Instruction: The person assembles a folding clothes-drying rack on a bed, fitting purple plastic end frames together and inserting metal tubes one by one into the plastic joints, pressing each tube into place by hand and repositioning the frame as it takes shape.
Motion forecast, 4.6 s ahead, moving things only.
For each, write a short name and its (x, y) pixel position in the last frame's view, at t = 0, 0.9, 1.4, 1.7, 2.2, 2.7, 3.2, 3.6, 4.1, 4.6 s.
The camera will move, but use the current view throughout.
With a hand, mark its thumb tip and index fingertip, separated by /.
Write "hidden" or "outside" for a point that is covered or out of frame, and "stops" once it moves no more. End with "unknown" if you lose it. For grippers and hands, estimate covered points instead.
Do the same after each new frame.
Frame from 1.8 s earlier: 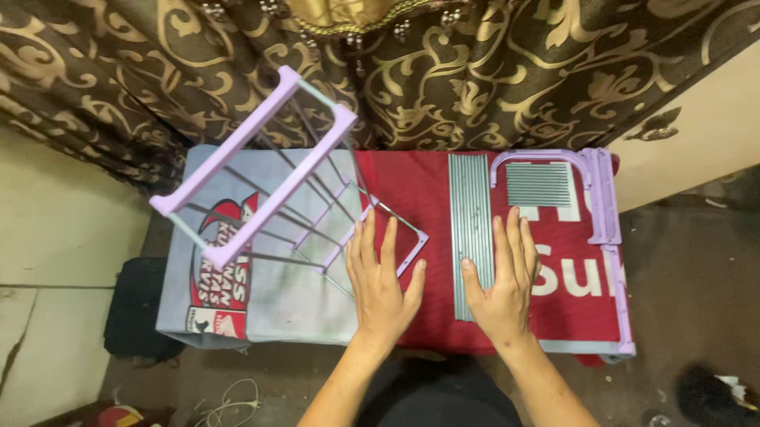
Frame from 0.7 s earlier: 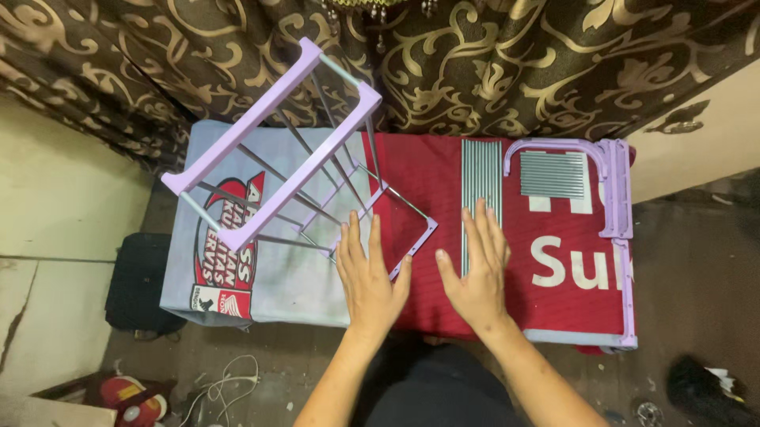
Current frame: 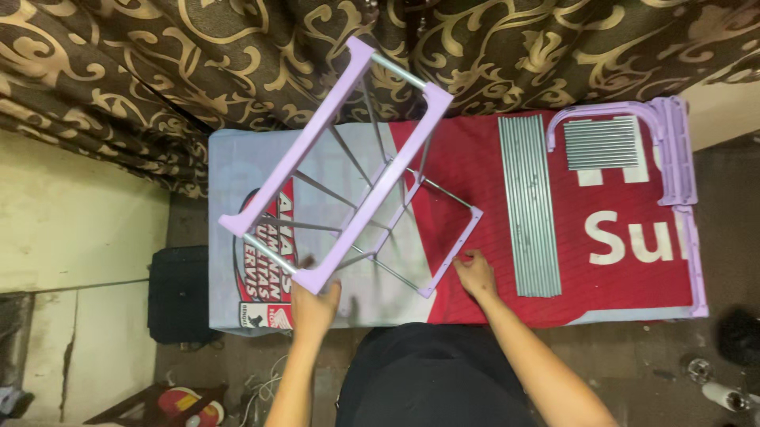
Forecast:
purple rack frame with metal tubes: (354, 196) (330, 185) (347, 191) (362, 202) (354, 207) (356, 211) (376, 215) (378, 212) (383, 212) (387, 207)
purple plastic end bar: (452, 253) (465, 241) (515, 199) (502, 193) (488, 185) (469, 181) (471, 194) (466, 193) (463, 196) (465, 199)
left hand: (340, 277)/(313, 253) (350, 253)/(292, 224) (348, 249)/(328, 238) (360, 249)/(356, 242) (359, 249)/(357, 250) (352, 251)/(364, 253) (407, 275)/(398, 271) (461, 258)/(477, 252) (467, 262)/(465, 262) (472, 266)/(472, 265)
right hand: (447, 249)/(465, 241) (457, 233)/(472, 227) (511, 208)/(525, 194) (500, 202)/(512, 181) (494, 209)/(497, 186) (480, 276)/(464, 255) (470, 274)/(462, 266) (445, 267)/(450, 267) (436, 257)/(448, 254) (438, 256)/(452, 254)

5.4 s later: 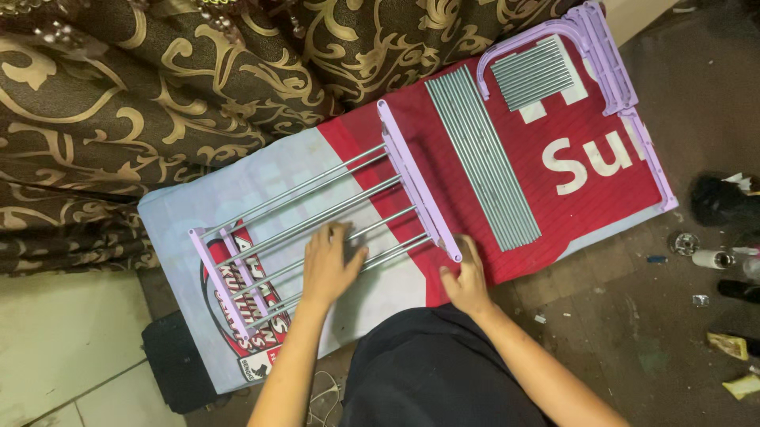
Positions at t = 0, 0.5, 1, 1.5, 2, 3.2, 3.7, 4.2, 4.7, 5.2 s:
purple rack frame with metal tubes: (323, 235) (327, 233) (323, 189) (277, 183) (242, 221) (307, 205) (304, 201) (298, 199) (279, 217) (270, 201)
purple plastic end bar: (419, 181) (402, 142) (287, 264) (275, 350) (387, 295) (479, 142) (479, 151) (479, 151) (436, 123) (431, 119)
left hand: (366, 251)/(349, 223) (355, 241)/(354, 233) (361, 212)/(364, 205) (334, 188)/(335, 182) (301, 191)/(296, 186) (457, 296)/(424, 290) (446, 307)/(415, 305) (448, 307)/(414, 305) (445, 279)/(424, 273) (485, 222)/(483, 191)
right hand: (443, 264)/(443, 239) (453, 218)/(435, 204) (469, 144)/(458, 118) (491, 347)/(443, 215) (401, 310)/(403, 213) (487, 148)/(470, 102) (497, 251)/(482, 241) (481, 286)/(524, 196) (479, 255)/(457, 235) (466, 267)/(437, 244)

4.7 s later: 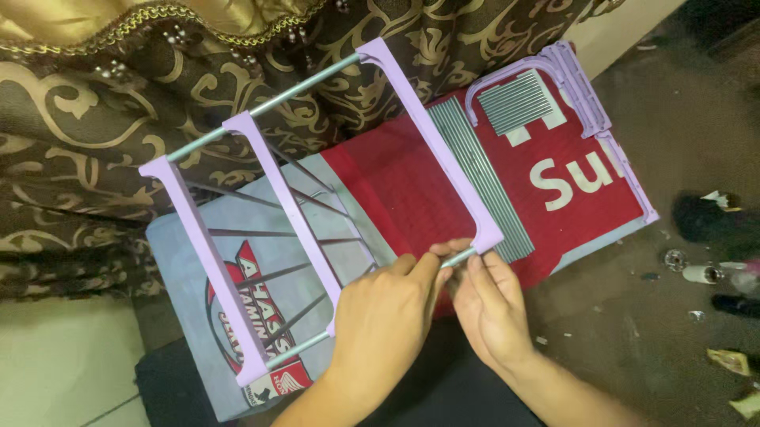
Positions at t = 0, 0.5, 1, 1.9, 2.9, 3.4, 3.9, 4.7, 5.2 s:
purple rack frame with metal tubes: (297, 225) (293, 207) (271, 233) (296, 238) (298, 237) (297, 239) (300, 238) stops
purple plastic end bar: (432, 142) (429, 137) (402, 144) (437, 150) (441, 152) stops
left hand: (448, 274)/(428, 271) (479, 220)/(476, 193) (474, 269)/(476, 203) (429, 295)/(451, 244) (427, 301)/(426, 296) (439, 301)/(424, 301) (450, 287)/(434, 291) (466, 290)/(438, 294) (470, 288)/(445, 294)
right hand: (475, 256)/(454, 241) (465, 268)/(438, 248) (478, 245)/(457, 234) (479, 223)/(474, 251) (483, 229)/(475, 257) (478, 233)/(473, 258) (476, 230)/(476, 258) (476, 233)/(478, 260) (480, 230)/(484, 259)

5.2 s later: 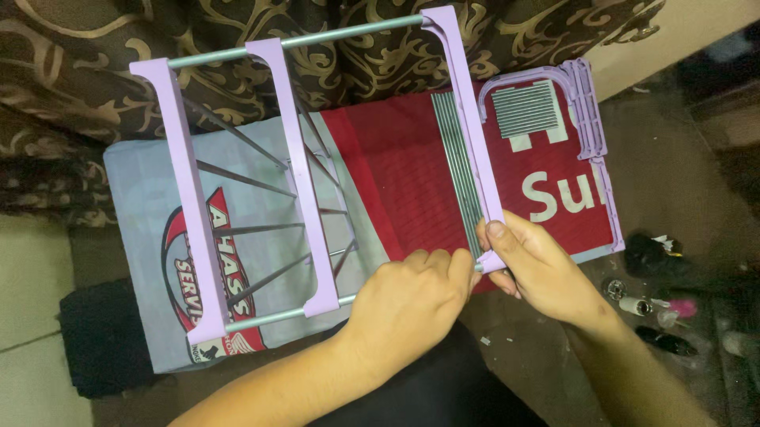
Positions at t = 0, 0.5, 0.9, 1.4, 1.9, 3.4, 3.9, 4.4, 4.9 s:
left hand: (472, 281)/(445, 282) (474, 286)/(447, 278) (474, 284)/(444, 284) (475, 282)/(442, 282) (474, 280)/(443, 280) (479, 283)/(449, 272) (480, 280)/(448, 273) (485, 275)/(446, 274) (477, 276)/(467, 240)
right hand: (492, 225)/(486, 255) (490, 246)/(466, 265) (491, 244)/(470, 263) (489, 240)/(473, 261) (491, 239)/(476, 258) (493, 233)/(480, 252) (499, 233)/(485, 251) (513, 222)/(501, 243) (496, 227)/(477, 198)

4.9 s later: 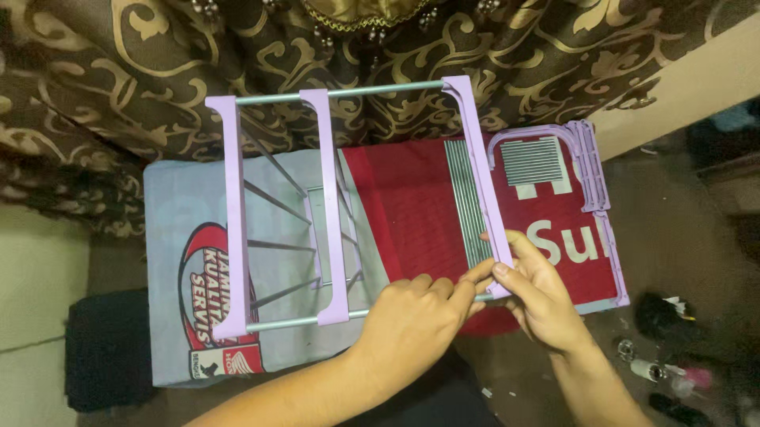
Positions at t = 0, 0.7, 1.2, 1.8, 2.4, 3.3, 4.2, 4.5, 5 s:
purple plastic end bar: (483, 184) (474, 184) (461, 187) (459, 186) (464, 189) (469, 195) (451, 163) (464, 189) (446, 151)
left hand: (477, 309)/(469, 275) (405, 91)/(377, 71) (389, 96)/(363, 99) (391, 99)/(366, 104) (393, 99)/(366, 108) stops
right hand: (497, 266)/(482, 239) (491, 265)/(470, 227) (462, 269)/(449, 238) (465, 103)/(446, 110) (464, 92)/(443, 100) (466, 98)/(445, 111) (455, 99)/(445, 98) (465, 99)/(447, 111) (459, 99)/(447, 95)

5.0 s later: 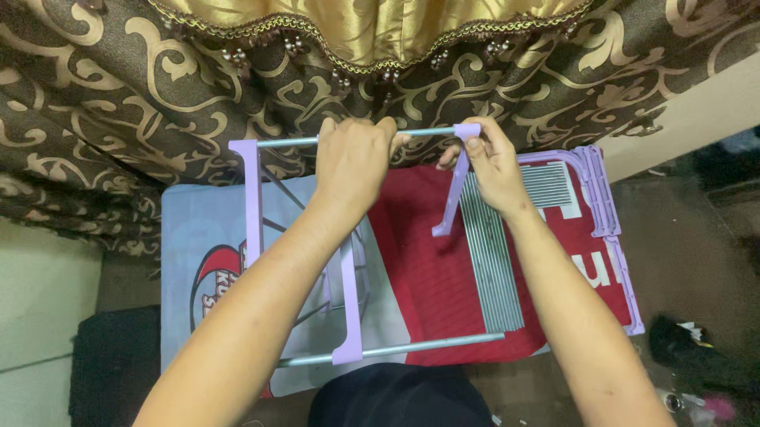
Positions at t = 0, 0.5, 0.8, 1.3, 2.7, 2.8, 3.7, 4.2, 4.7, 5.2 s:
purple rack frame with metal tubes: (346, 254) (349, 253) (349, 253) (350, 255) (342, 247) (343, 245) (340, 221) stops
purple plastic end bar: (456, 184) (457, 184) (482, 224) (478, 218) (459, 198) (455, 188) (454, 185) (453, 176) (455, 179) (456, 187)
right hand: (468, 135)/(456, 130) (468, 133)/(459, 126) (480, 137)/(466, 142) (481, 140)/(466, 141) (465, 136)/(453, 128) (463, 137)/(451, 126) (462, 129)/(450, 118) stops

